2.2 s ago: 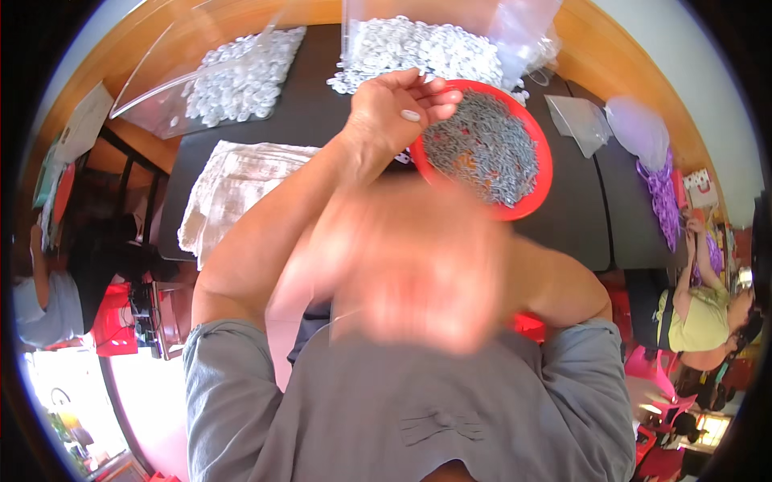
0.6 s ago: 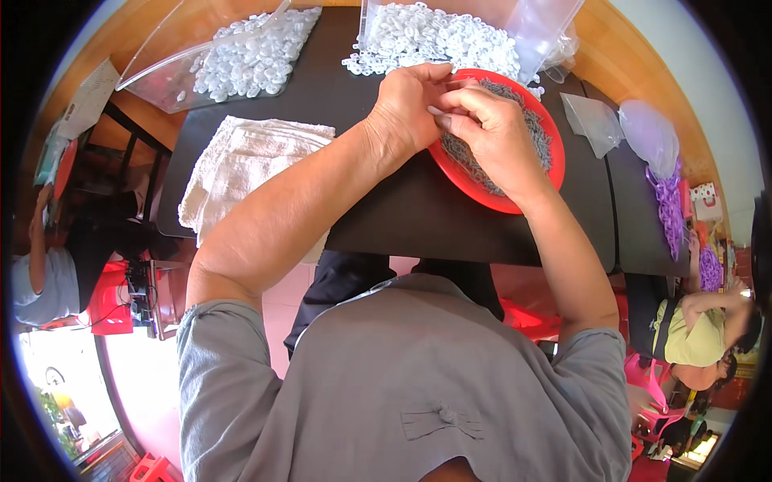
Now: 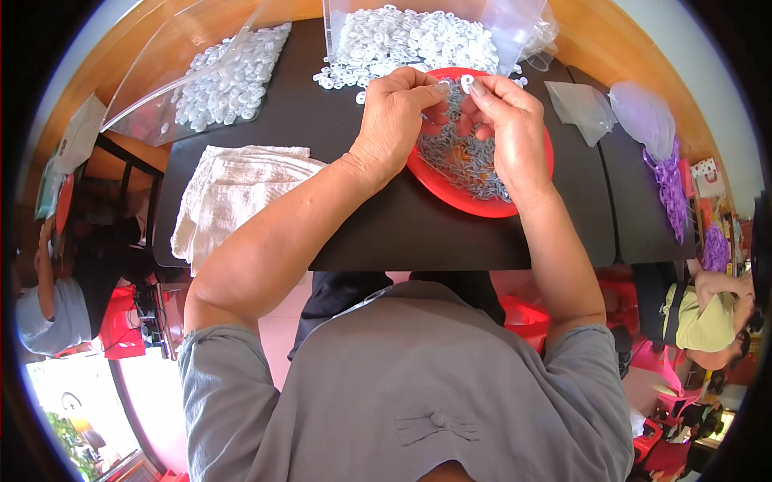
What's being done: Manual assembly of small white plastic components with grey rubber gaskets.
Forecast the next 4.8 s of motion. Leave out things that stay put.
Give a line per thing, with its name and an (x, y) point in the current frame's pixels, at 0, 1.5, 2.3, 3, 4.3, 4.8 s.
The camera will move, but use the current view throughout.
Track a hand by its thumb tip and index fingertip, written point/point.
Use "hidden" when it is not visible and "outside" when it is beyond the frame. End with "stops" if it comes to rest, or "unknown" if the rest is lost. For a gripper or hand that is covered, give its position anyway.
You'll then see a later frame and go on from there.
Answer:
white oval plastic component: (467, 83) (468, 100) (462, 102) (462, 107) (467, 108) (461, 111)
left hand: (440, 85)/(444, 93) (472, 113)/(468, 94) (473, 126)/(469, 92) (474, 128)/(470, 100) (481, 129)/(476, 101) (473, 131)/(468, 104)
right hand: (475, 84)/(462, 89) (483, 92)/(468, 105) (477, 93)/(461, 106) (478, 99)/(461, 112) (480, 98)/(470, 116) (478, 102)/(474, 125)

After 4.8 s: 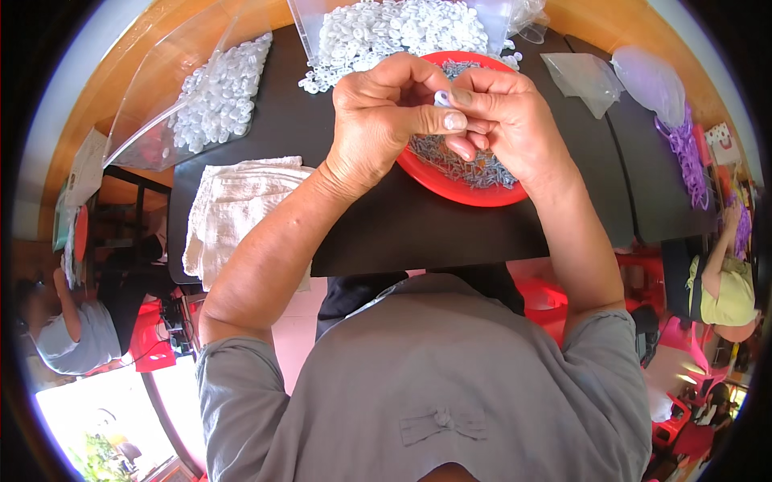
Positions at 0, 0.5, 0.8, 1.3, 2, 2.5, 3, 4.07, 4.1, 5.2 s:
white oval plastic component: (443, 99) (443, 79) (444, 73) (448, 82) (462, 71) (447, 72) (446, 81) (455, 71) (456, 71) (461, 80)
left hand: (458, 118)/(449, 90) (462, 92)/(451, 82) (435, 77)/(435, 85) (435, 85)/(438, 93) (439, 76)/(438, 88) (441, 75)/(438, 88) (439, 78)/(439, 89) (445, 73)/(447, 84) (444, 74)/(446, 85) (463, 99)/(460, 69)
right hand: (458, 87)/(458, 111) (458, 76)/(447, 91) (456, 73)/(450, 85) (455, 77)/(449, 87) (468, 68)/(461, 70) (463, 74)/(458, 70) (457, 80)/(453, 77) (466, 69)/(455, 57) (468, 67)/(455, 56) (476, 69)/(466, 82)

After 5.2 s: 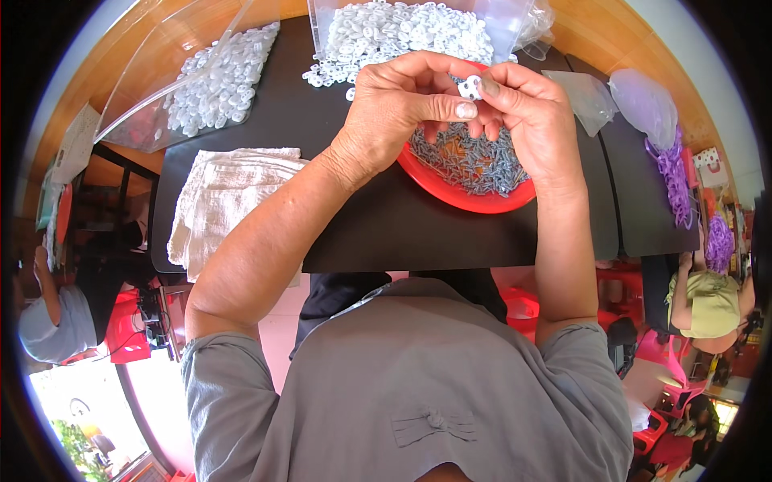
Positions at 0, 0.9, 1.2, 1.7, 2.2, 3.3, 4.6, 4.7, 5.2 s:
white oval plastic component: (470, 88) (465, 96) (465, 101) (437, 66) hidden hidden hidden hidden hidden
left hand: (471, 106)/(470, 78) (478, 109)/(467, 94) (476, 114)/(466, 96) (442, 64)/(428, 57) (198, 3)/outside (321, 223)/(331, 210) (400, 102)/(411, 112) (399, 98)/(412, 107) (386, 115)/(384, 118)
right hand: (486, 79)/(474, 90) (478, 86)/(467, 106) (476, 92)/(467, 112) (463, 86)/(454, 97) (451, 126)/(458, 123) (473, 111)/(464, 104) (437, 115)/(430, 96) (436, 109)/(429, 93) (445, 89)/(441, 81)

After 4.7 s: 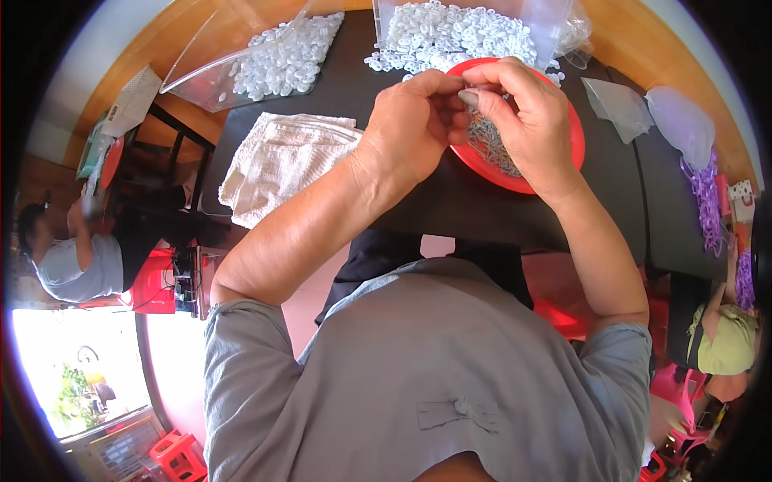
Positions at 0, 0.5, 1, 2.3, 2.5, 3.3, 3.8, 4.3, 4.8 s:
grey rubber gasket: hidden hidden hidden (496, 82) (490, 79) (475, 79) (480, 75) (479, 83) (478, 85)
left hand: (450, 82)/(461, 90) (438, 96)/(436, 99) (434, 130)/(428, 120) (495, 92)/(488, 90) (484, 84)/(482, 85) (466, 79)/(469, 85) (464, 75)/(468, 83) (472, 84)/(471, 89) (470, 84)/(468, 90)
right hand: (480, 93)/(474, 77) (489, 78)/(485, 70) (485, 93)/(480, 86) (505, 77)/(503, 69) (500, 78)/(498, 70) (485, 84)/(483, 79) (491, 80)/(486, 77) (491, 83)/(490, 82) (491, 85)/(492, 83)

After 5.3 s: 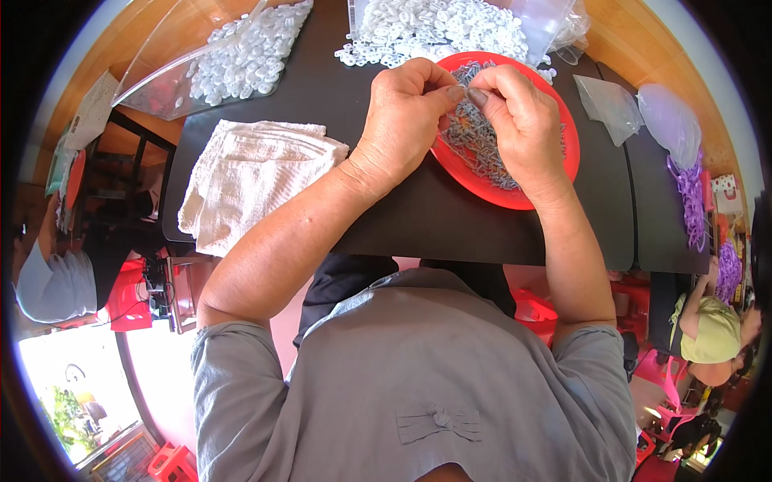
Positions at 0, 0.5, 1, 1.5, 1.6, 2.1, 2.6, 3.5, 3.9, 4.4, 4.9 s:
white oval plastic component: hidden hidden (473, 24) (481, 43) (484, 60) (484, 78) (473, 84) (469, 84) (487, 79) (476, 78) (478, 81)
grey rubber gasket: (466, 90) (465, 86) (471, 101) (451, 76) (449, 73) (466, 85) (468, 88) hidden hidden hidden hidden
left hand: (459, 91)/(455, 96) (456, 88)/(454, 94) (464, 100)/(460, 102) (448, 76)/(447, 86) (443, 70)/(444, 80) (457, 80)/(455, 84) (461, 88)/(463, 90) (457, 85)/(459, 94) (465, 91)/(467, 83) (467, 77)/(468, 86) (470, 82)/(470, 90)
right hand: (482, 90)/(480, 86) (473, 94)/(469, 92) (478, 31)/(470, 24) (488, 40)/(481, 41) (492, 55)/(483, 56) (495, 75)/(487, 70) (482, 82)/(474, 70) (479, 82)/(465, 65) (500, 78)/(485, 59) (496, 79)/(478, 66) (490, 79)/(481, 78)

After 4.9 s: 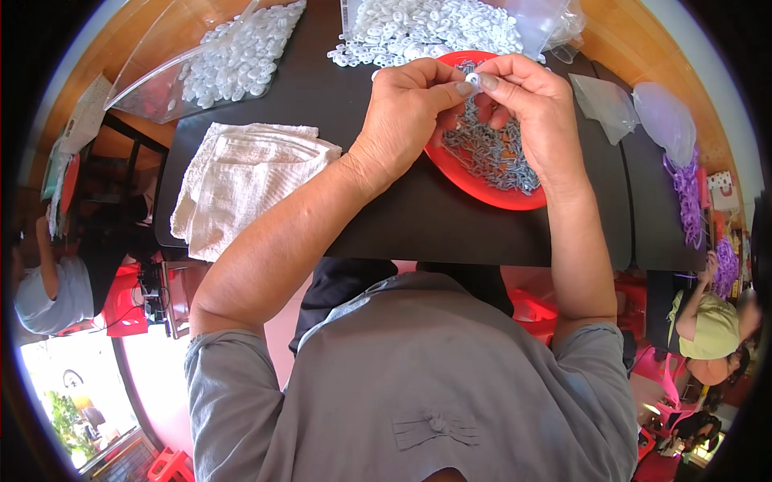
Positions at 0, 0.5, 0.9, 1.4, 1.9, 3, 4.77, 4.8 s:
left hand: (465, 83)/(465, 90) (455, 96)/(456, 95) (459, 80)/(465, 93) (463, 84)/(463, 91) (471, 86)/(465, 80) outside (472, 95)/(467, 98) (470, 94)/(466, 97)
right hand: (485, 79)/(476, 78) (476, 88)/(465, 86) (489, 82)/(483, 71) (480, 92)/(475, 69) (491, 82)/(481, 61) (500, 77)/(497, 71) (484, 97)/(472, 83) (481, 98)/(471, 84)

